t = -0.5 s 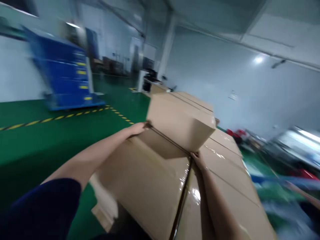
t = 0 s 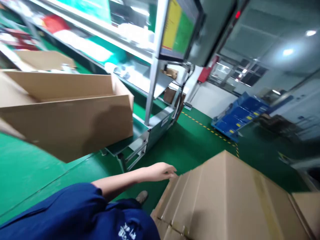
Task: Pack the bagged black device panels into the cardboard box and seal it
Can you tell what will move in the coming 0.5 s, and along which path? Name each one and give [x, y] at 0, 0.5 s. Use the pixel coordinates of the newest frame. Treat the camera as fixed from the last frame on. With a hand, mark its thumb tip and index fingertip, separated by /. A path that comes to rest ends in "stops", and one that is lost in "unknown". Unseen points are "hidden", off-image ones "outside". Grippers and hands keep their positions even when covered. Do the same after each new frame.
open cardboard box with dividers: [70, 113] [54, 108]
left hand: [174, 177]/[179, 174] outside/[14, 109]

